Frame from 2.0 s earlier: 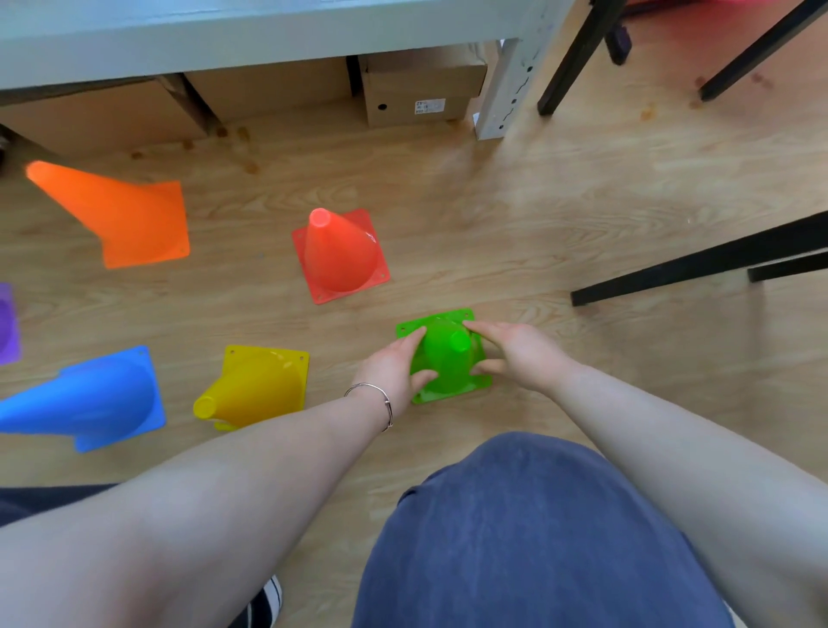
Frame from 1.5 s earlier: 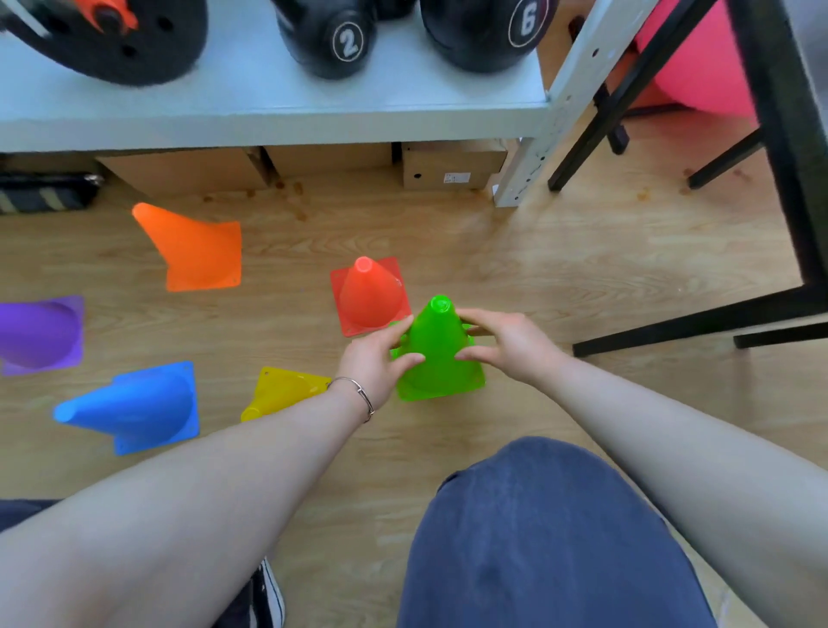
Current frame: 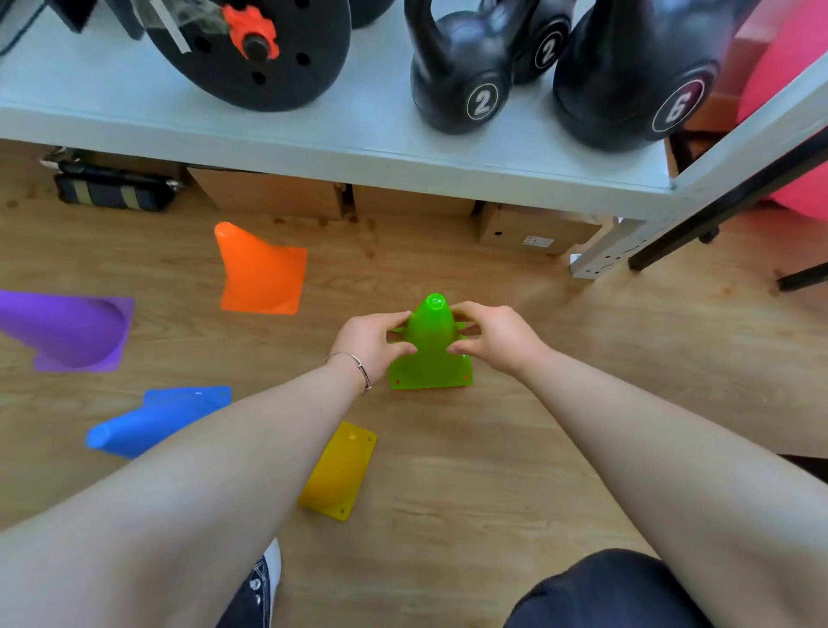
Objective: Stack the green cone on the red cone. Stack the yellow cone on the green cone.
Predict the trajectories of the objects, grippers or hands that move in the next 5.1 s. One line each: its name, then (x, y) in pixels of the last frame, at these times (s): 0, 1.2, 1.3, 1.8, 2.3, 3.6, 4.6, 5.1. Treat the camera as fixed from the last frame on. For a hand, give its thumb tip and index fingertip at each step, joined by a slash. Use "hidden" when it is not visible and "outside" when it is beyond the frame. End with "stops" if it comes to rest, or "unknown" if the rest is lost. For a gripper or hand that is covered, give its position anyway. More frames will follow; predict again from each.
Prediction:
green cone: (432, 343) (460, 365) (475, 373) (489, 372) (483, 376) stops
yellow cone: (336, 471) (336, 471) (336, 471) (336, 471) (336, 471) (336, 471) (330, 432) (359, 362)
left hand: (417, 352)/(413, 317) (442, 375)/(441, 341) (458, 382)/(457, 348) (477, 381)/(474, 345) (467, 367)/(454, 316) (258, 444)/(232, 392) (314, 450)/(305, 398) (343, 381)/(327, 328)
right hand: (449, 353)/(449, 314) (479, 378)/(482, 345) (496, 388)/(499, 356) (508, 387)/(515, 355) (533, 360)/(546, 331) (376, 404)/(363, 373) (364, 450)/(361, 398) (387, 381)/(381, 314)

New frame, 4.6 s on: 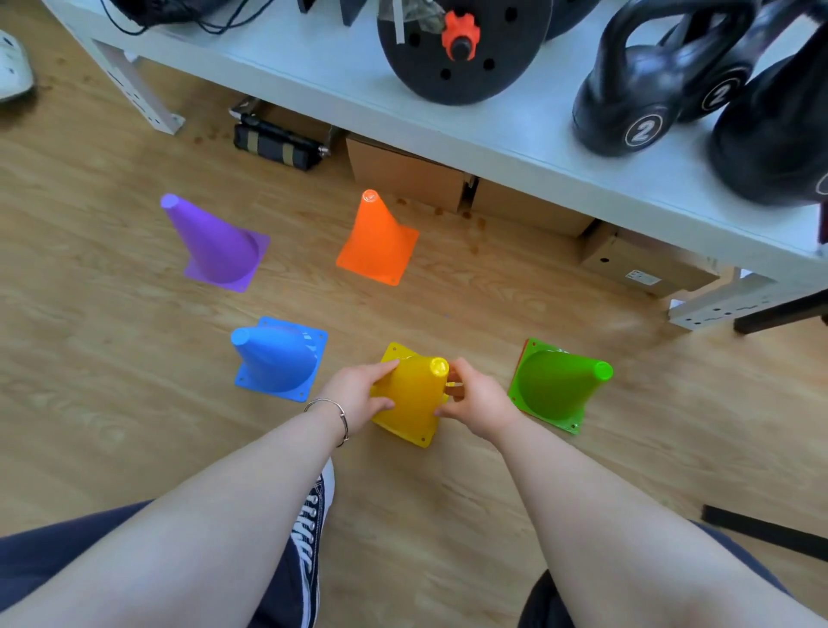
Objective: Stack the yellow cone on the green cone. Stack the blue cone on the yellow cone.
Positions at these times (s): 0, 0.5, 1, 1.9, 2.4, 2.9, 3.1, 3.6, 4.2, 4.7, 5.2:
yellow cone: (415, 392) (470, 334) (588, 322) (578, 377) (568, 380) (564, 379) (566, 379) (553, 379) stops
left hand: (393, 405)/(395, 359) (446, 349)/(442, 300) (547, 333)/(552, 282) (552, 380)/(558, 348) (542, 383)/(549, 352) (537, 382)/(542, 354) (539, 384)/(545, 355) (545, 370)/(548, 332) (469, 270)/(441, 195) (271, 252)/(221, 185) (172, 345)/(121, 303)
right hand: (435, 419)/(441, 374) (486, 359)/(494, 300) (600, 354)/(617, 292) (585, 400)/(595, 357) (576, 402)/(586, 364) (567, 403)/(579, 364) (569, 403)/(582, 363) (607, 387)/(625, 344) (570, 294)/(606, 244) (393, 237)/(414, 174) (312, 303)/(315, 251)

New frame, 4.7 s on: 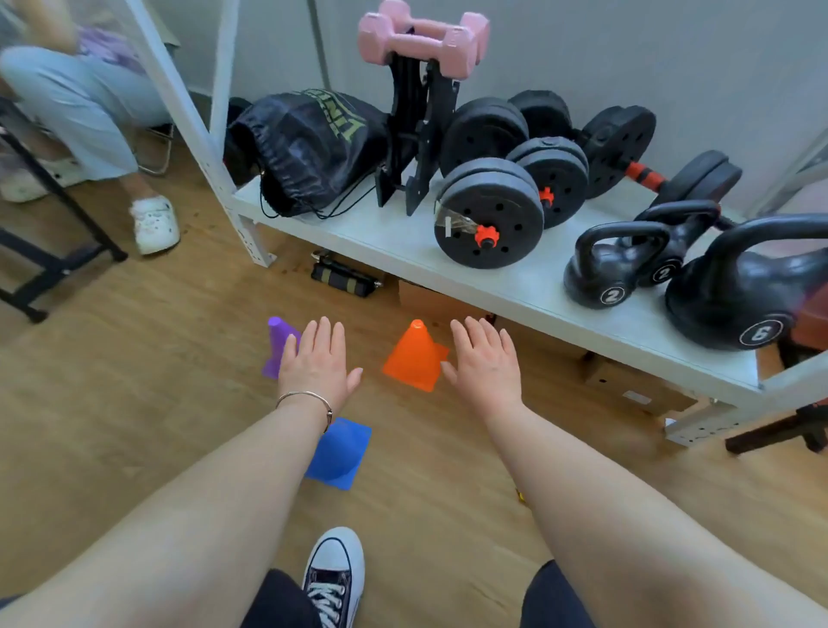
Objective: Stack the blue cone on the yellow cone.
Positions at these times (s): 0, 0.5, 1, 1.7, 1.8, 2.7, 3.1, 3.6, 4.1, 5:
blue cone: (339, 452) (339, 452) (339, 452) (371, 416) (385, 412) (564, 411) (606, 451) (586, 472) (574, 480) (571, 484)
left hand: (360, 364)/(334, 320) (267, 428)/(237, 393) (302, 451)/(293, 413) (354, 430)/(354, 398) (368, 426)/(367, 394) (537, 413)/(540, 379) (581, 452)/(584, 421) (566, 474)/(572, 444) (555, 478)/(562, 452) (550, 482)/(557, 456)
right hand: (443, 359)/(458, 319) (375, 402)/(380, 363) (347, 455)/(349, 417) (382, 431)/(392, 397) (396, 428)/(404, 397) (582, 432)/(586, 390) (623, 474)/(627, 433) (600, 492)/(603, 455) (589, 501)/(594, 467) (582, 503)/(592, 469)

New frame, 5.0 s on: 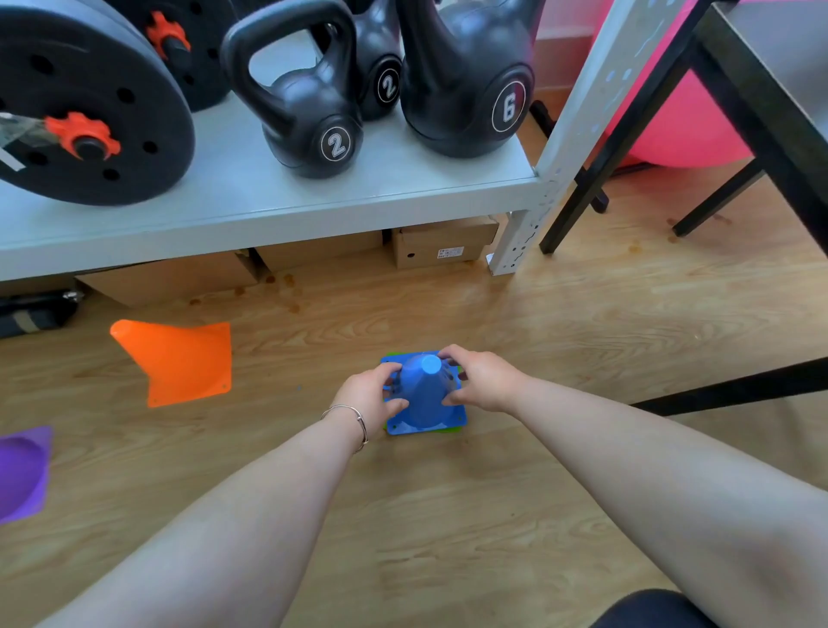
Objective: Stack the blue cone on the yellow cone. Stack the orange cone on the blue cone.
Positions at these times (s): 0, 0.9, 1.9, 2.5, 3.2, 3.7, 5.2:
orange cone: (179, 360) (179, 360) (179, 360) (179, 360) (198, 357) (242, 348) (426, 384)
left hand: (404, 404)/(401, 369) (332, 284)/(266, 207) (93, 318)/(46, 253) (126, 389)/(104, 340) (161, 379)/(163, 337) (207, 368)/(210, 318) (406, 406)/(404, 361)
right hand: (444, 403)/(439, 359) (430, 260)/(444, 178) (233, 292)/(251, 229) (204, 359)/(211, 306) (209, 377)/(225, 326) (246, 373)/(263, 319) (446, 407)/(442, 357)

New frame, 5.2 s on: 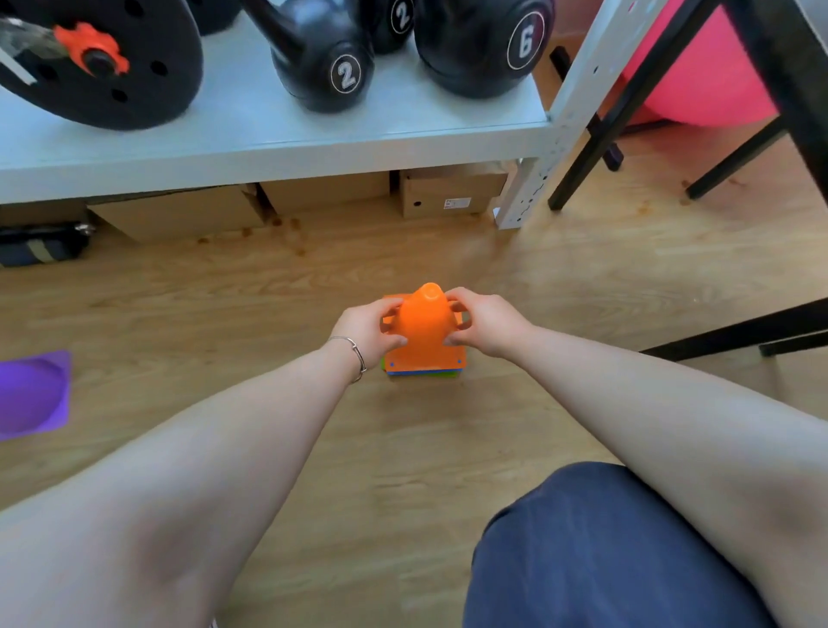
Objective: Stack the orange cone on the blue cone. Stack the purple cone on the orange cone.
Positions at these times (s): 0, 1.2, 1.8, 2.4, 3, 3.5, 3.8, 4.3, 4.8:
left hand: (405, 345)/(405, 303) (401, 345)/(401, 308) (322, 273)/(295, 242) outside outside outside outside outside (21, 431)/(8, 387)
right hand: (443, 347)/(442, 301) (453, 347)/(446, 300) (421, 268)/(435, 209) (133, 137)/(133, 49) outside outside outside (20, 402)/(42, 359) (42, 403)/(51, 358)

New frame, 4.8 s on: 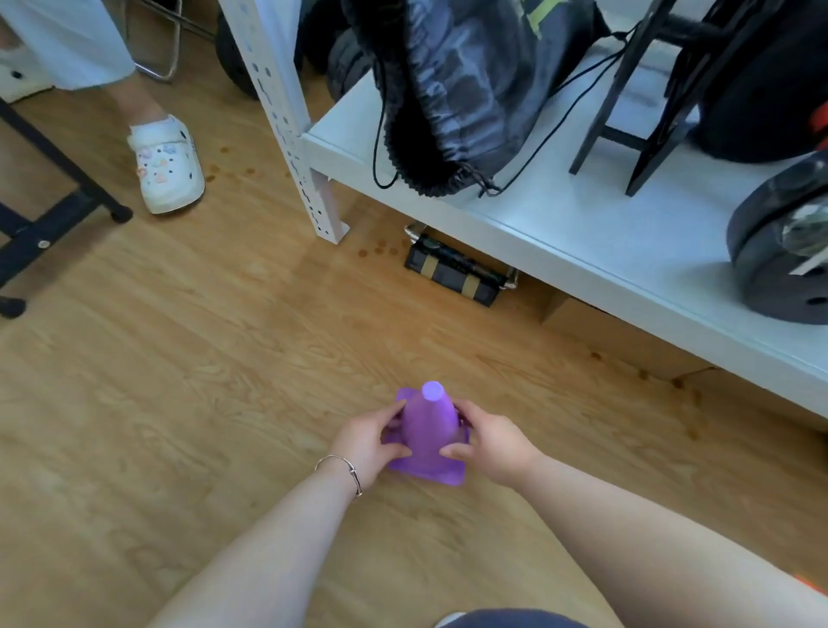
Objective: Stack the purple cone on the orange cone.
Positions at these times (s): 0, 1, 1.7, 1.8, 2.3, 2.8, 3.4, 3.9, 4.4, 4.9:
purple cone: (430, 431) (670, 574) outside outside outside outside outside outside outside outside
left hand: (404, 457)/(405, 403) (655, 586)/(662, 523) outside outside outside outside outside outside/(770, 618) outside outside
right hand: (442, 453)/(449, 401) (685, 602)/(677, 536) outside outside outside outside outside outside outside outside

